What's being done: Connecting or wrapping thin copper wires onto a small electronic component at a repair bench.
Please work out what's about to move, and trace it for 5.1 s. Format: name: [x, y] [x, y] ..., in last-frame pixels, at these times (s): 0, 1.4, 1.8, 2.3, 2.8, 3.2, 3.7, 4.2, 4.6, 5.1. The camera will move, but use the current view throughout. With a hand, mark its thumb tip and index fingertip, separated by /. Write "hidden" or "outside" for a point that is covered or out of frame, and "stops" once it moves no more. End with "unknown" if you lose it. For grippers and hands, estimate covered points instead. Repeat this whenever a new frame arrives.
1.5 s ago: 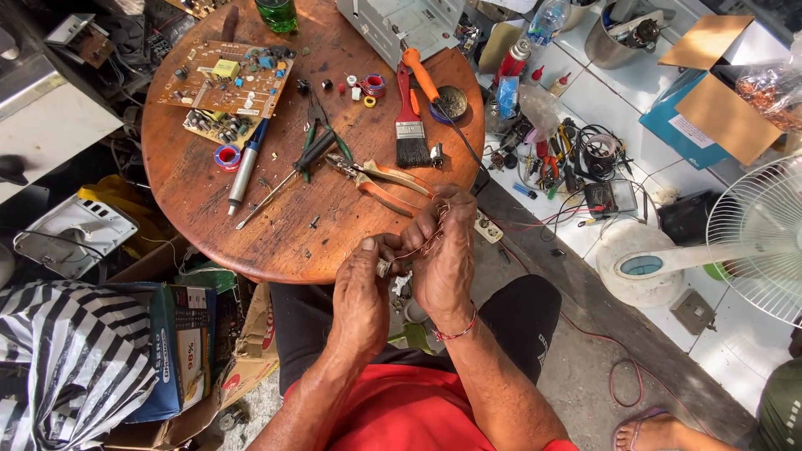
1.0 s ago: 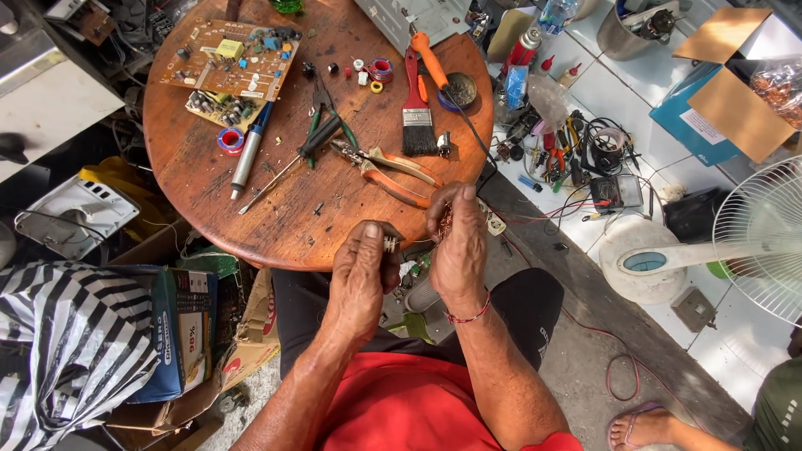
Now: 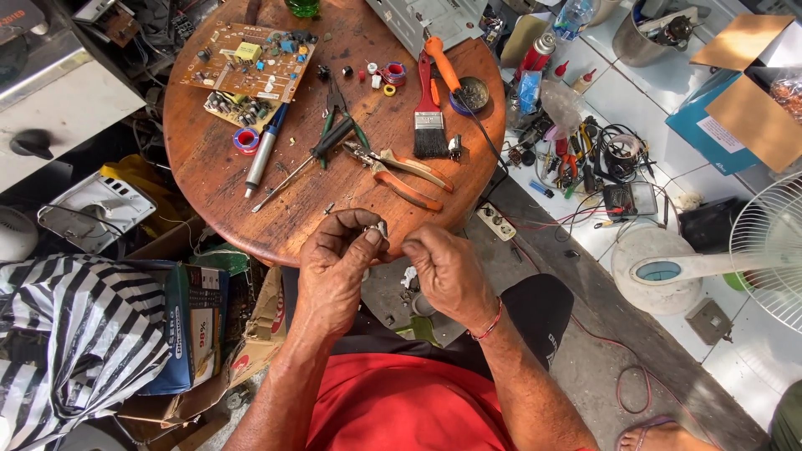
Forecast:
small white coil bobbin: [380, 229] [373, 228] [332, 227] [325, 215] [324, 205] [329, 210] [322, 216] [398, 243] [382, 248] [423, 248]
bundle of thin copper wire: [409, 248] [453, 225] [463, 215] [472, 213] [478, 211] [502, 210] [506, 222] [501, 222] [431, 244] [454, 254]
left hand: [375, 229]/[376, 219] [375, 223]/[375, 225] [326, 219]/[348, 209] [312, 207]/[332, 198] [318, 203]/[317, 204] [336, 211]/[321, 199] [305, 199]/[335, 207] [393, 233]/[399, 248] [371, 225]/[387, 239] [436, 259]/[428, 240]
right hand: [402, 241]/[401, 255] [471, 225]/[458, 230] [480, 214]/[466, 221] [496, 212]/[481, 217] [510, 208]/[495, 215] [531, 203]/[516, 208] [544, 190]/[532, 191] [512, 195]/[498, 186] [444, 241]/[429, 255] [490, 213]/[465, 226]

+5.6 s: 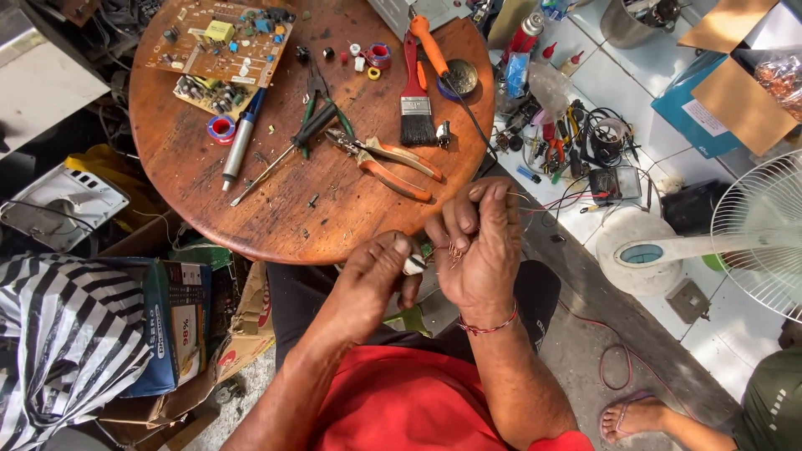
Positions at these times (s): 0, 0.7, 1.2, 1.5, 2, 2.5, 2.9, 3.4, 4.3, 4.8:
small white coil bobbin: [414, 264] [377, 212] [391, 236] [386, 225] [403, 241] [407, 258] [391, 235] [408, 251] [366, 263] [386, 258]
bundle of thin copper wire: [454, 252] [447, 234] [476, 226] [487, 226] [484, 238] [479, 206] [411, 241] [426, 208] [471, 259] [501, 246]
left hand: [403, 241]/[421, 261] [356, 198]/[370, 204] [391, 229]/[393, 229] [382, 219]/[391, 213] [411, 251]/[412, 227] [395, 257]/[401, 238] [378, 230]/[387, 216] [395, 257]/[400, 240] [350, 261]/[365, 243] [402, 268]/[382, 246]
right hand: [504, 189]/[476, 201] [493, 169]/[473, 174] [530, 140]/[506, 154] [541, 135]/[517, 151] [539, 143]/[513, 157] [496, 169]/[487, 165] [411, 237]/[397, 253] [434, 200]/[422, 202] [434, 252]/[428, 258] [472, 223]/[461, 220]

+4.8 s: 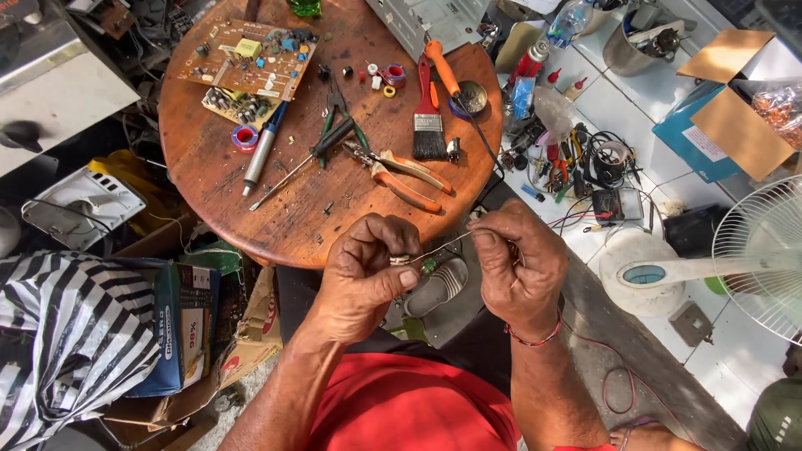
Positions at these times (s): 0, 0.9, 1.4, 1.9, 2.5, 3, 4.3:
small white coil bobbin: [401, 261] [423, 262] [421, 254] [416, 248] [410, 244] [403, 242] [392, 234]
bundle of thin copper wire: [511, 252] [474, 239] [482, 261] [492, 268] [504, 270] [520, 268] [538, 257]
left hand: [416, 270]/[398, 250] [415, 265]/[428, 247] [411, 241]/[431, 233] [409, 235]/[428, 220] [397, 229]/[415, 227] [398, 228]/[413, 223] [391, 227]/[393, 224]
right hand: [484, 229]/[474, 227] [522, 207]/[505, 206] [521, 206]/[502, 214] [534, 205]/[513, 214] [561, 197]/[539, 208] [586, 196]/[561, 208] [613, 188]/[589, 202]

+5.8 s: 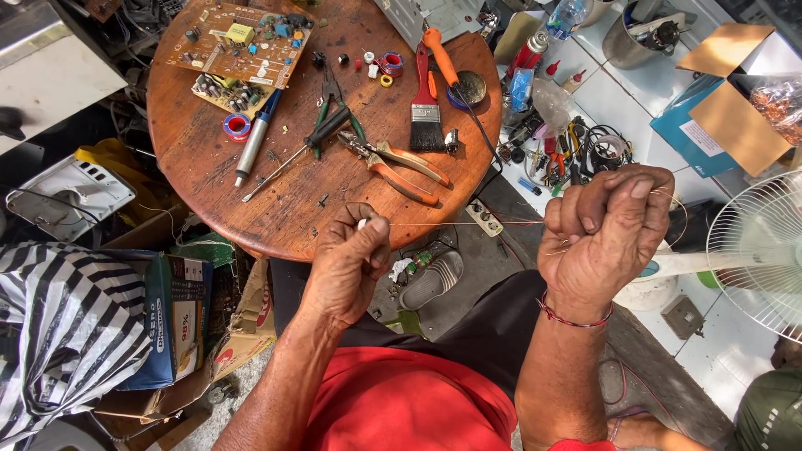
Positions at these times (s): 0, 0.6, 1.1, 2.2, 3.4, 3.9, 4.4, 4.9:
small white coil bobbin: [366, 225] [378, 225] [388, 237] [396, 223] [404, 231] [407, 240] [406, 244] [409, 252]
bundle of thin copper wire: [560, 242] [581, 233] [430, 220] [444, 234] [440, 244] [456, 246] [471, 253] [475, 254]
left hand: [384, 225]/[371, 219] [380, 220]/[372, 222] [403, 231]/[411, 239] [389, 221]/[402, 203] [402, 225]/[409, 211] [401, 230]/[410, 218] [405, 229]/[410, 220] [409, 238]/[409, 230]
right hand: [641, 181]/[612, 194] [669, 174]/[640, 188] [437, 196]/[420, 202] [420, 222]/[420, 219] [474, 179]/[462, 189] [495, 187]/[481, 197] [489, 204]/[479, 211] [511, 198]/[495, 204]

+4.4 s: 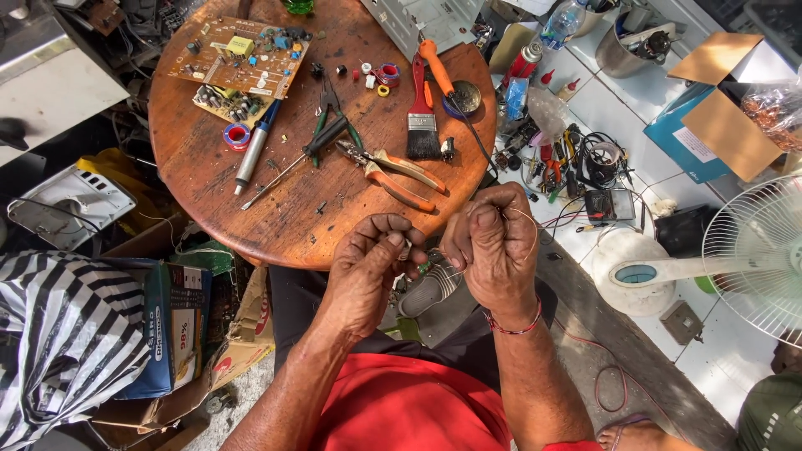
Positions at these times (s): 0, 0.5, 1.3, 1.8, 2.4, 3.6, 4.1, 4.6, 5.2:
small white coil bobbin: [403, 249] [406, 257] [377, 245] [376, 234] [395, 262] [365, 241] [389, 240] [411, 240] [404, 239]
bundle of thin copper wire: [466, 257] [471, 258] [491, 261] [500, 251] [526, 240] [539, 237] [457, 216] [528, 200] [430, 218]
left hand: [403, 234]/[407, 226] [406, 243]/[406, 236] [405, 246]/[375, 238] [356, 217]/[379, 220] [405, 274]/[401, 255] [397, 241]/[362, 236] [474, 264]/[469, 211] [432, 246]/[428, 233] [418, 243]/[417, 234]
right hand: [484, 209]/[474, 216] [505, 203]/[490, 209] [542, 197]/[524, 206] [565, 188]/[550, 192] [613, 181]/[596, 188] [622, 180]/[602, 189] [477, 132]/[472, 140] [599, 107]/[588, 104] [444, 197]/[423, 198]

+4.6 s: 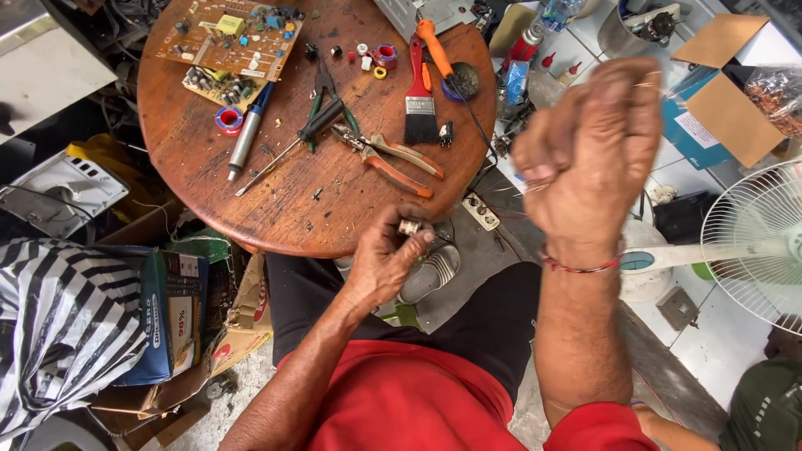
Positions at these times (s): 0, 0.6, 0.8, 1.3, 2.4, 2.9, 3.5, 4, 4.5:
small white coil bobbin: [410, 228] [403, 226] [383, 223] [373, 215] [392, 229] [396, 240] [391, 235] [396, 239] [382, 236]
bundle of thin copper wire: [531, 185] [430, 205] [406, 213] [417, 224] [418, 233] [439, 230] [446, 233] [455, 234] [458, 230]
left hand: [432, 233]/[427, 220] [418, 231]/[416, 222] [400, 226]/[400, 214] [391, 213]/[396, 206] [389, 219]/[391, 224] [378, 222]/[397, 214] [379, 224]/[396, 221] [395, 236]/[398, 225] [402, 234]/[398, 234]
right hand: [608, 87]/[596, 83] [445, 183]/[423, 184] [409, 196]/[396, 196] [385, 241]/[392, 211] [432, 210]/[419, 224] [453, 196]/[440, 211] [458, 191]/[443, 211] [472, 189]/[458, 206] [481, 185]/[463, 202]

